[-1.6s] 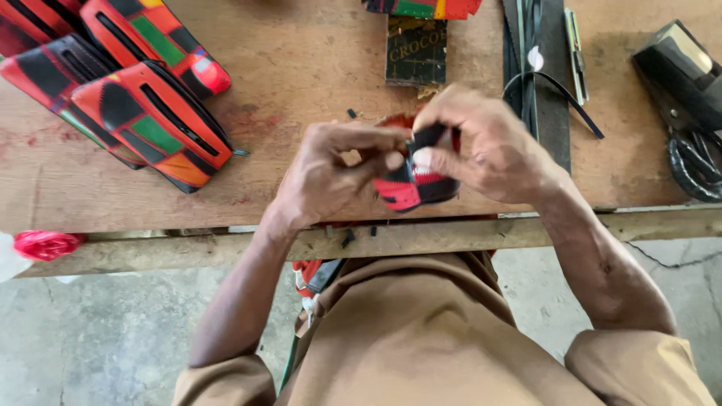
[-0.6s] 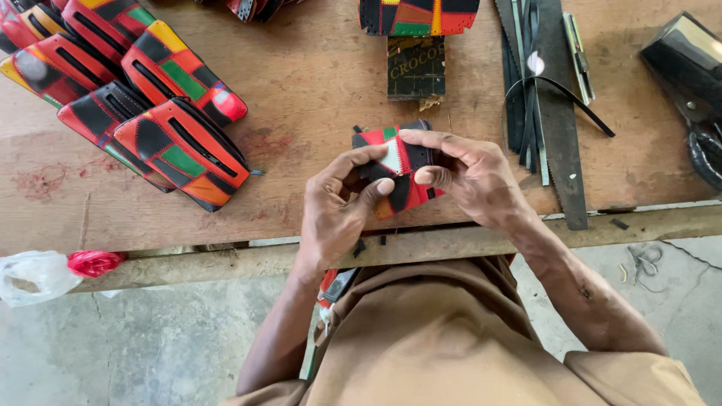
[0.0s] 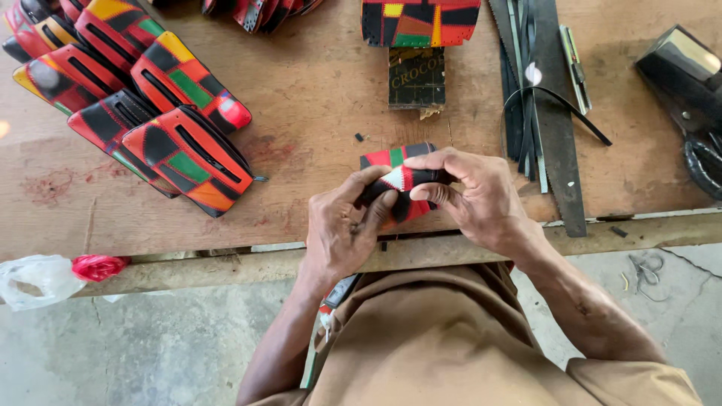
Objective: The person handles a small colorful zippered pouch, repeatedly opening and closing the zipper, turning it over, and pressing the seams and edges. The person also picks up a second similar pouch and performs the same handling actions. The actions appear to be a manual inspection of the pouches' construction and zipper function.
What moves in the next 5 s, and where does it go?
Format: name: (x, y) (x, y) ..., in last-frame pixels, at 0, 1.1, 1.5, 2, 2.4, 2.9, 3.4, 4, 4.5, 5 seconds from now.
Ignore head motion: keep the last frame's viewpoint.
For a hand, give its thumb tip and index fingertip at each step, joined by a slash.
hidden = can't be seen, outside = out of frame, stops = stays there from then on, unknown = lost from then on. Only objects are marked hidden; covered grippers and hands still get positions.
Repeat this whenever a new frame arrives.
red and black patchwork leather pouch: (399, 183) (396, 196) (371, 170) (378, 166) (405, 207) (407, 211) (408, 215) stops
left hand: (391, 191)/(383, 167) (386, 189)/(381, 160) (367, 208)/(396, 151) (338, 136)/(343, 98) (365, 173)/(379, 144) (390, 180)/(392, 152) (391, 178)/(390, 153) (396, 181)/(393, 155) (398, 179)/(393, 151) (392, 177)/(392, 151)
right hand: (414, 191)/(412, 160) (403, 192)/(403, 158) (456, 171)/(448, 114) (425, 142)/(407, 126) (403, 175)/(394, 155) (404, 187)/(405, 160) (404, 187)/(405, 162) (408, 189)/(408, 166) (412, 184)/(407, 159) (404, 169)/(403, 158)

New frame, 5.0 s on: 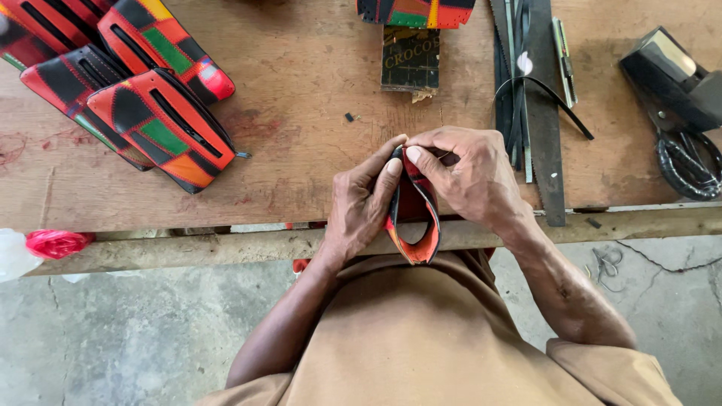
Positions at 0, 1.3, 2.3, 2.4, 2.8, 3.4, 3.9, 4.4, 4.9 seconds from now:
left hand: (398, 161)/(399, 134) (393, 162)/(399, 138) (399, 164)/(404, 139) (401, 164)/(404, 141) (401, 173)/(408, 143) (402, 188)/(408, 140) stops
right hand: (412, 153)/(411, 142) (413, 164)/(410, 143) (416, 168)/(413, 152) (416, 169)/(414, 154) (421, 184)/(421, 155) (423, 185)/(419, 158) stops

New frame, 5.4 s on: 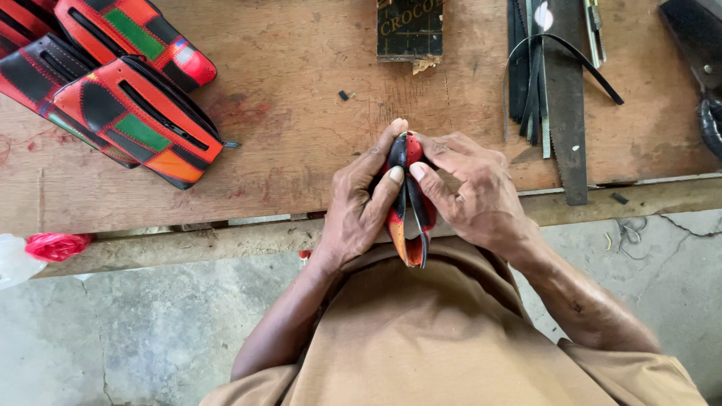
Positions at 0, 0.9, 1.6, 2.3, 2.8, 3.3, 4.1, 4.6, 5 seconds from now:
red and black patchwork leather pouch: (408, 198) (410, 202) (365, 154) (362, 154) (364, 153) (373, 179) stops
left hand: (398, 170)/(398, 119) (398, 159)/(404, 127) (377, 209)/(350, 216) (362, 186)/(345, 161) (366, 187)/(345, 159) (380, 206)/(354, 182) (376, 197)/(350, 164) stops
right hand: (415, 170)/(413, 143) (418, 173)/(412, 151) (391, 196)/(404, 178) (383, 187)/(400, 181) (386, 185)/(401, 181) (393, 205)/(415, 194) (394, 197)/(411, 195) (392, 177)/(414, 174) (387, 182)/(408, 178)

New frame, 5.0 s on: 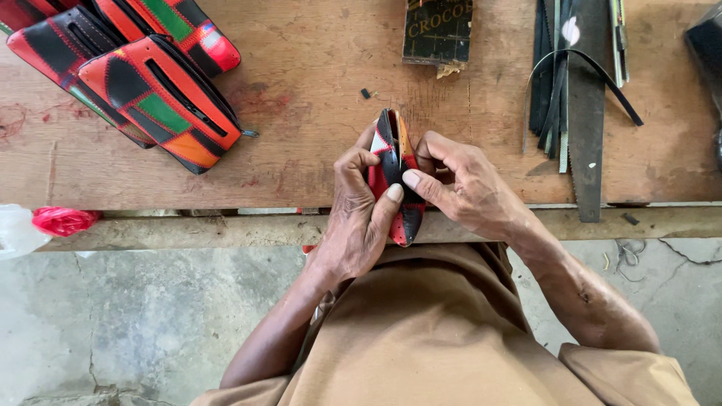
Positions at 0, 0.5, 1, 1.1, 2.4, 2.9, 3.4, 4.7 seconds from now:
left hand: (392, 188)/(374, 158) (392, 182)/(370, 161) (391, 183)/(371, 161) (391, 183)/(371, 160) (394, 176)/(378, 137) (389, 162)/(374, 134) (390, 161)/(375, 130) (392, 152)/(388, 120)
right hand: (408, 178)/(429, 175) (408, 168)/(401, 170) (407, 169)/(420, 178) (407, 170)/(421, 178) (408, 160)/(431, 163) (408, 154)/(427, 162) (406, 156)/(436, 162) (410, 142)/(413, 125)

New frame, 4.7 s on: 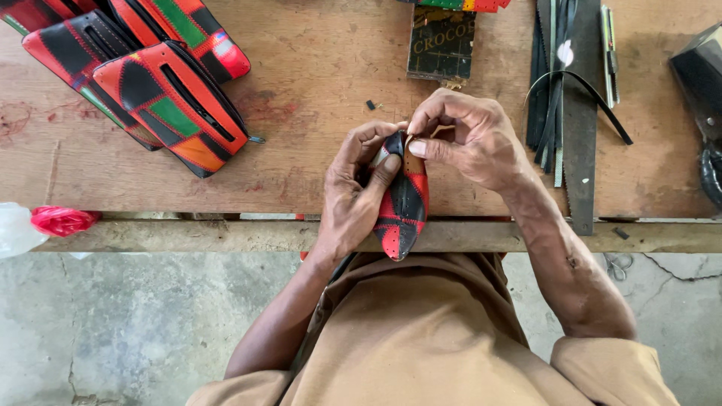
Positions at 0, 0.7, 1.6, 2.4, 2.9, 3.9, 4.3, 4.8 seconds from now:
red and black patchwork leather pouch: (402, 195) (404, 197) (403, 202) (404, 204) (399, 200) (401, 213) (412, 199) (401, 150)
left hand: (396, 159)/(393, 129) (397, 151)/(398, 132) (397, 156)/(398, 138) (398, 156)/(399, 139) (392, 154)/(387, 120) (385, 160)/(384, 115) (404, 171)/(392, 117) (409, 199)/(363, 113)
right hand: (414, 150)/(416, 135) (414, 148)/(418, 135) (414, 149)/(416, 137) (416, 144)/(417, 137) (417, 149)/(422, 124) (420, 176)/(431, 167) (420, 164)/(430, 158) (422, 168)/(433, 170)

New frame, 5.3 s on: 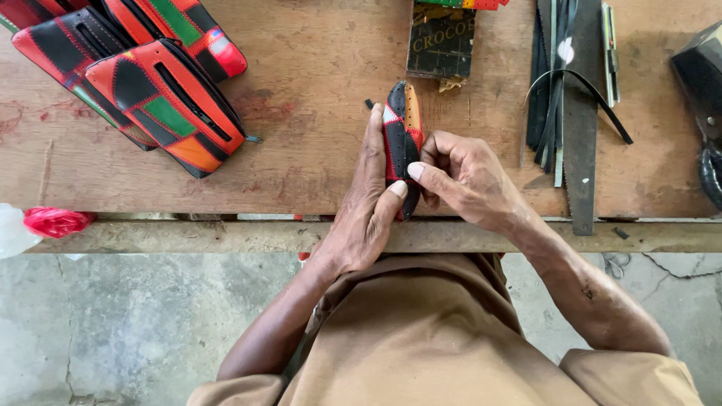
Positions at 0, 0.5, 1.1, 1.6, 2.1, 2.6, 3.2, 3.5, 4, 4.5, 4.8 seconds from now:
red and black patchwork leather pouch: (403, 148) (406, 140) (405, 147) (405, 153) (405, 151) (388, 178) (382, 183) (382, 173) (398, 155) stops
left hand: (398, 189)/(370, 109) (400, 186)/(379, 109) (397, 175)/(371, 108) (401, 169)/(379, 110) (397, 166)/(376, 109) (389, 210)/(392, 165) (376, 194)/(384, 167) (380, 189)/(387, 151) (382, 189)/(370, 123) (386, 198)/(359, 125) (386, 197)/(360, 124)
right hand: (413, 171)/(425, 177) (407, 165)/(421, 175) (425, 156)/(433, 164) (410, 156)/(419, 171) (424, 153)/(427, 174) (421, 221)/(429, 188) (414, 213)/(438, 192) (426, 207)/(421, 175) (411, 184)/(414, 160) (405, 185)/(401, 176) (401, 186)/(395, 174)

